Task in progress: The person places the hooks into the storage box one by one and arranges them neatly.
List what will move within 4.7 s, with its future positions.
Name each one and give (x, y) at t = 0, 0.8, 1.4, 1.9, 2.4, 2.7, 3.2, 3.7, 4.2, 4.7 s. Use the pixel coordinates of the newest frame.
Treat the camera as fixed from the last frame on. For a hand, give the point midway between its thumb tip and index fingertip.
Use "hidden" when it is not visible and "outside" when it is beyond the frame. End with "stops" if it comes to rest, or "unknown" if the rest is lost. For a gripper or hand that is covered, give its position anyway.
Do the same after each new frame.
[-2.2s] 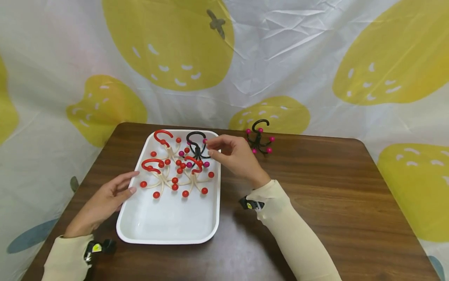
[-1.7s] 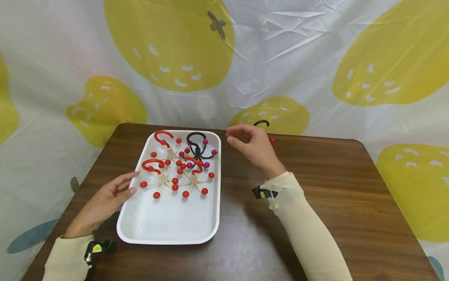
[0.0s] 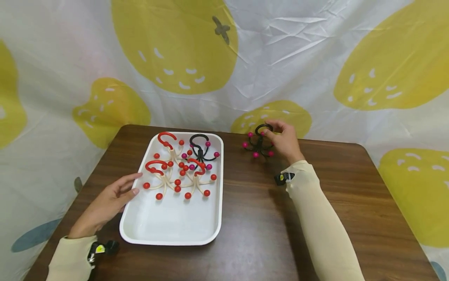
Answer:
black multi-arm hook with pink balls: (260, 142) (259, 144) (257, 146) (252, 147) (251, 146) (247, 149) (235, 156) (218, 168) (208, 179) (193, 191)
right hand: (265, 127) (263, 128) (262, 129) (260, 129) (259, 129) (259, 129) (249, 136) (235, 147) (221, 160) (198, 174)

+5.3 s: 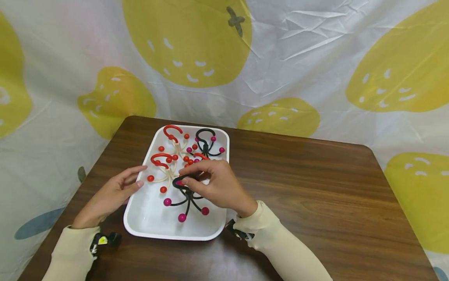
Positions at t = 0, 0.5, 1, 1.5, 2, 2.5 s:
black multi-arm hook with pink balls: (189, 195) (181, 195) (173, 198) (165, 203) (162, 206) (162, 206)
right hand: (187, 176) (175, 177) (168, 179) (160, 184) (158, 189) (157, 191)

